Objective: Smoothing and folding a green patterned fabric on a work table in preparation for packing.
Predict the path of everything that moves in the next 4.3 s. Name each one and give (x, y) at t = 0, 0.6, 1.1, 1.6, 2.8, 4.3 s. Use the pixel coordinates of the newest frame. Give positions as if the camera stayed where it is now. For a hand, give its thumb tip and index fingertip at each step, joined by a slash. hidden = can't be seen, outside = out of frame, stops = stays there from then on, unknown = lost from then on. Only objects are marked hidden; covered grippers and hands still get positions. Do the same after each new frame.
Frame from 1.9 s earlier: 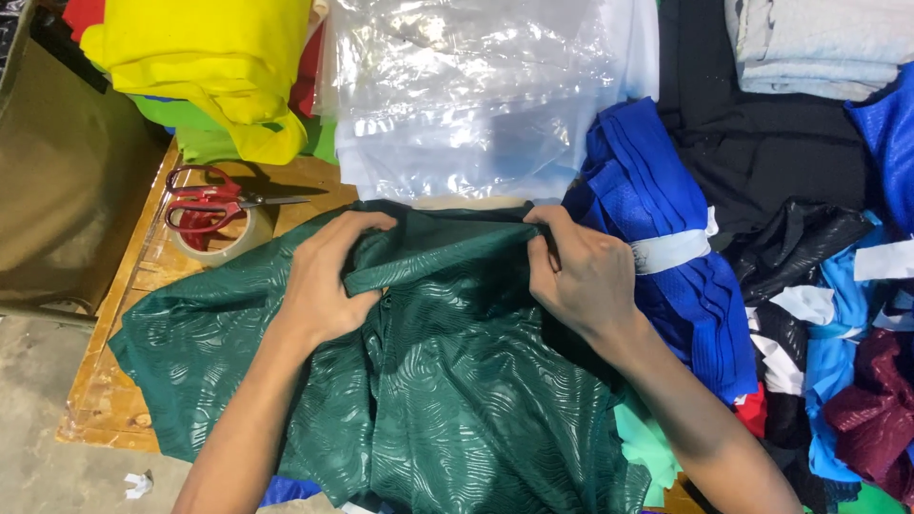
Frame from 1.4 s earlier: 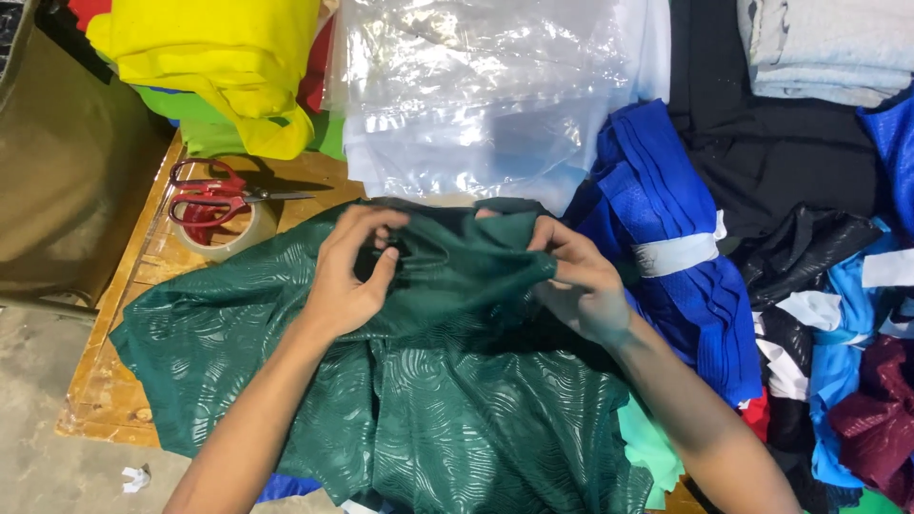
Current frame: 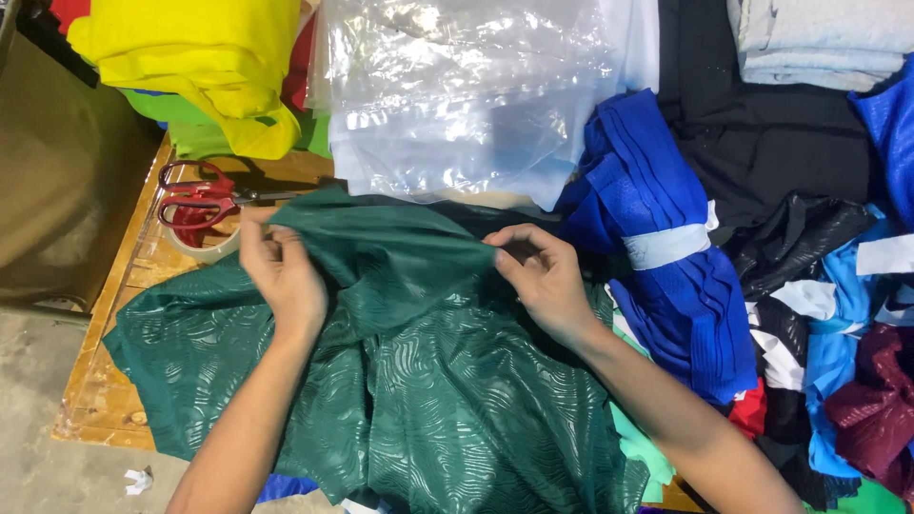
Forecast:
green patterned fabric piece: (400, 264) (321, 266) (430, 284) (438, 292) (416, 306) (448, 309)
green patterned fabric piece: hidden hidden hidden hidden (352, 270) (324, 266)
left hand: (273, 230)/(285, 219) (250, 214)/(270, 184) (443, 306)/(460, 279) (433, 287)/(441, 255) (315, 237)/(339, 244) (293, 253)/(305, 252)
right hand: (490, 255)/(490, 245) (478, 271)/(467, 260) (452, 323)/(441, 279) (462, 300)/(446, 293) (508, 260)/(489, 250) (576, 236)/(570, 236)

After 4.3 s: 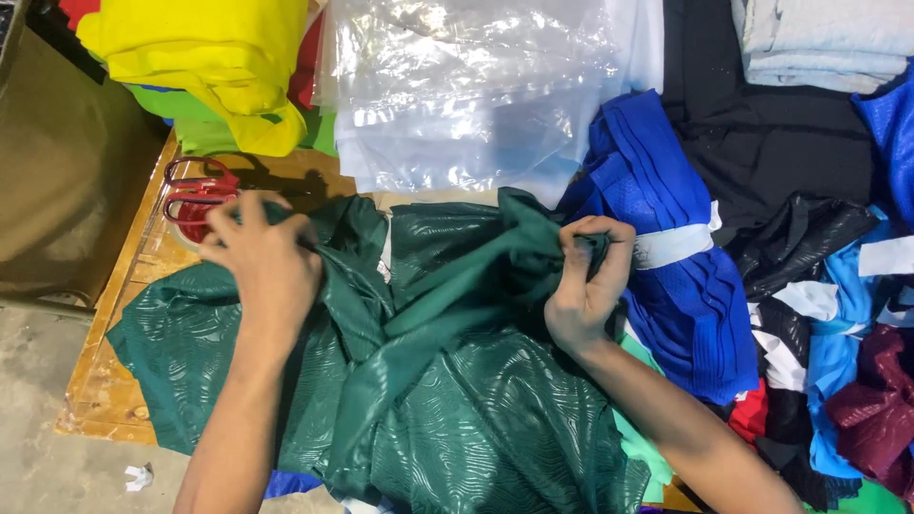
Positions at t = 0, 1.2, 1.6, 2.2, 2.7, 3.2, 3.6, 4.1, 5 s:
green patterned fabric piece: (450, 307) (453, 299) (524, 292) (517, 291) (453, 290) (455, 282) (475, 326) (481, 304) (496, 405)
green patterned fabric piece: (326, 264) (251, 248) (293, 262) (261, 253) stops
left hand: (295, 251)/(307, 250) (367, 295)/(328, 300) (286, 230)/(275, 240) (343, 249)/(360, 231) (399, 268)/(416, 263) (365, 262)/(420, 228) (429, 342)/(437, 321) (395, 267)/(421, 273) (387, 279)/(443, 307)
right hand: (578, 235)/(572, 234) (549, 232)/(525, 257) (560, 235)/(516, 249) (571, 296)/(486, 270) (479, 330)/(461, 245) (533, 251)/(512, 235) (512, 279)/(492, 253) (516, 272)/(488, 237) (525, 396)/(507, 415)

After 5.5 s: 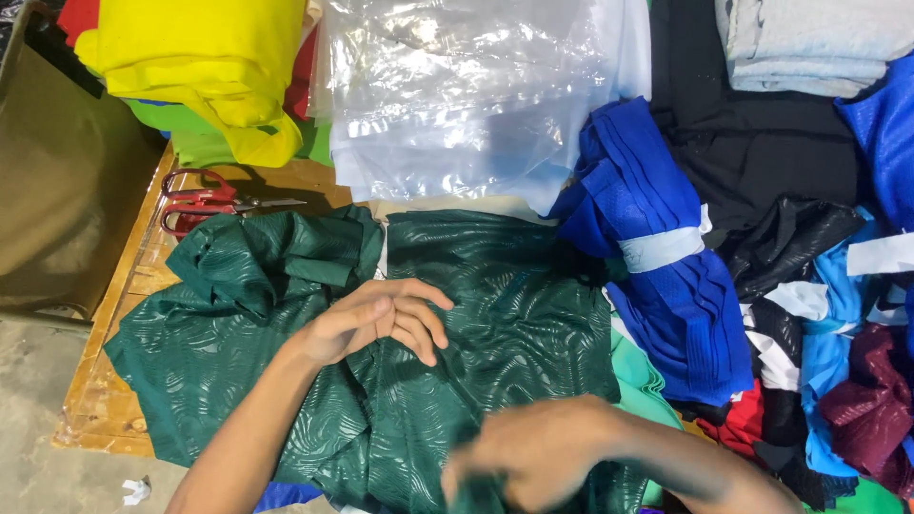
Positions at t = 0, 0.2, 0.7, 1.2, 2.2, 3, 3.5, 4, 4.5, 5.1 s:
green patterned fabric piece: (464, 428) (457, 422) (457, 384) (471, 372) (478, 357) (487, 364) (479, 366) (482, 367) (495, 371) (488, 371)
left hand: (393, 308)/(451, 308) (382, 324)/(456, 291) (420, 306)/(444, 266) (392, 299)/(442, 253) (398, 273)/(411, 222) (408, 287)/(420, 229) (389, 279)/(402, 225) (451, 334)/(470, 298) (461, 368)/(477, 284) (452, 333)/(463, 267)
right hand: (504, 499)/(476, 505) (509, 398)/(451, 350) (488, 342)/(468, 269) (508, 259)/(488, 227) (536, 277)/(555, 237) (573, 314)/(576, 268) (541, 324)/(539, 264) (492, 466)/(518, 425) (628, 509)/outside (524, 416)/(521, 364)

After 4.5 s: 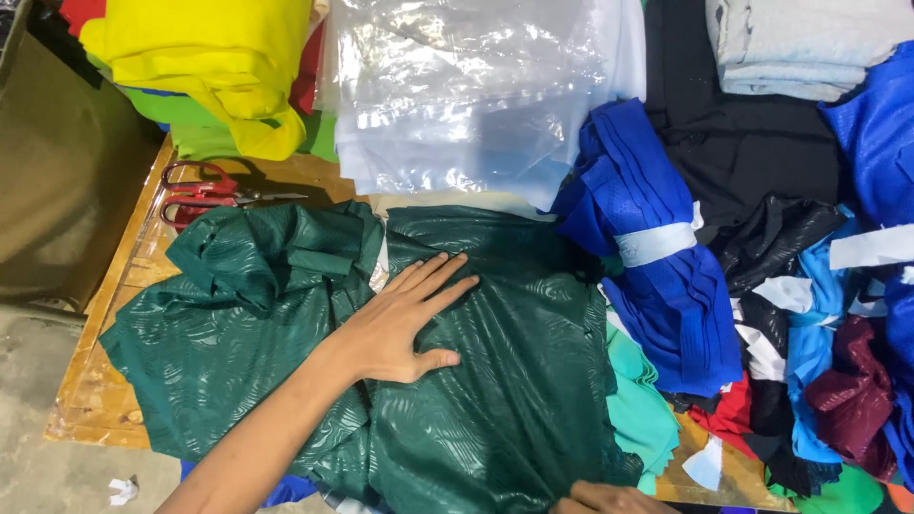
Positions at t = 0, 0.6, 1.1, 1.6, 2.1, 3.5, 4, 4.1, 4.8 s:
green patterned fabric piece: (493, 364) (491, 361) (488, 354) (492, 346) (494, 346) (496, 356) stops
green patterned fabric piece: (261, 253) (261, 253) (261, 253) (261, 253) (261, 253) (261, 253) (261, 253) (259, 254) (306, 251)
left hand: (462, 359)/(478, 277) (453, 325)/(464, 261) (446, 331)/(457, 251) (428, 289)/(439, 256) (420, 290)/(435, 239) (456, 315)/(449, 239) (340, 269)/(340, 222) (333, 261)/(335, 232) (424, 286)/(437, 279)
right hand: (623, 495)/(618, 506) (524, 405)/(521, 355) (497, 305)/(519, 251) (500, 274)/(511, 242) (487, 289)/(508, 232) (475, 329)/(484, 255) (476, 321)/(483, 255) (476, 320)/(483, 254) (482, 304)/(478, 251)

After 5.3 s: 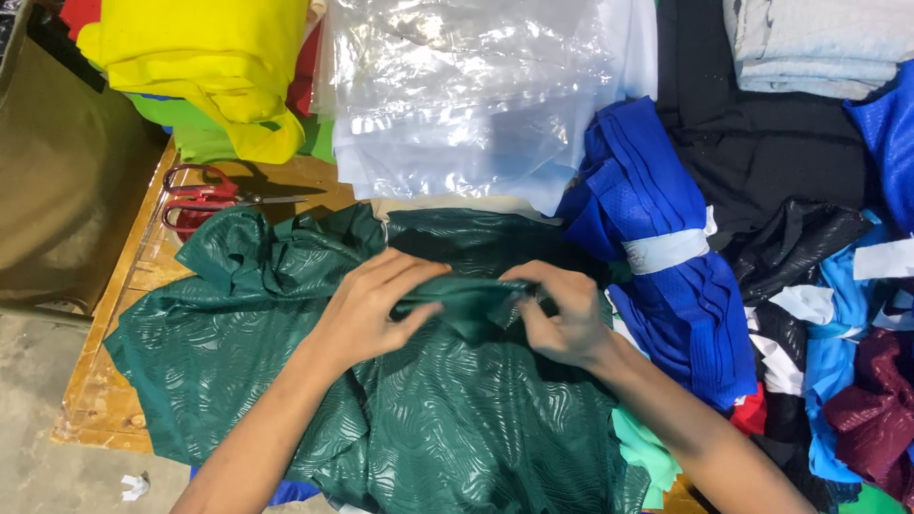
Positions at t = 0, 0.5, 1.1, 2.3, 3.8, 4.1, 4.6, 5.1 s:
green patterned fabric piece: (336, 268) (424, 247) (427, 290) (469, 313) (442, 339) (431, 316) (424, 310) (442, 321)
left hand: (441, 309)/(448, 272) (344, 247)/(354, 226) (341, 235)/(355, 269) (410, 366)/(461, 312) (425, 290)/(443, 267) (393, 258)/(420, 260) (383, 257)/(390, 237) (402, 281)/(426, 266)
right hand: (515, 291)/(499, 288) (608, 242)/(574, 258) (495, 286)/(507, 288) (511, 305)/(515, 277) (512, 312)/(470, 277) (505, 330)/(485, 248) (475, 361)/(466, 293) (493, 372)/(491, 355)

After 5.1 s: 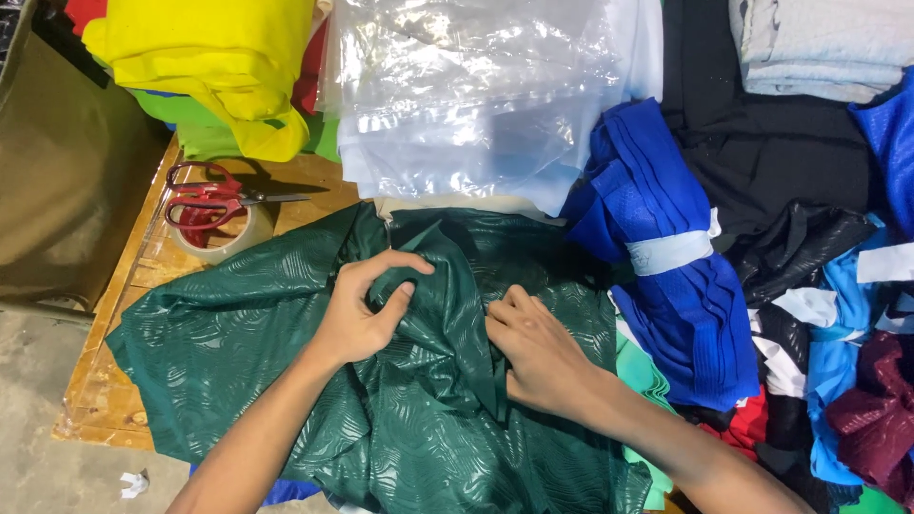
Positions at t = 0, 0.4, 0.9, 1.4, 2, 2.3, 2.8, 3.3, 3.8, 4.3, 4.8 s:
green patterned fabric piece: (446, 321) (457, 350) (460, 441) (479, 363) (486, 364) stops
left hand: (406, 281)/(430, 266) (408, 302)/(436, 288) (408, 395)/(449, 395) (392, 272)/(413, 239) (406, 274)/(423, 244) (403, 279)/(437, 266) (395, 285)/(436, 271) (389, 287)/(430, 253) (413, 295)/(409, 302) (434, 366)/(411, 367) (425, 352)/(408, 370)
right hand: (496, 372)/(494, 356) (479, 375)/(468, 353) outside (533, 285)/(546, 310) (544, 276)/(568, 255) (536, 264)/(539, 255) (552, 256)/(554, 262) (557, 264)/(559, 267) (531, 365)/(563, 368) (541, 386)/(563, 402) (547, 387)/(574, 406)

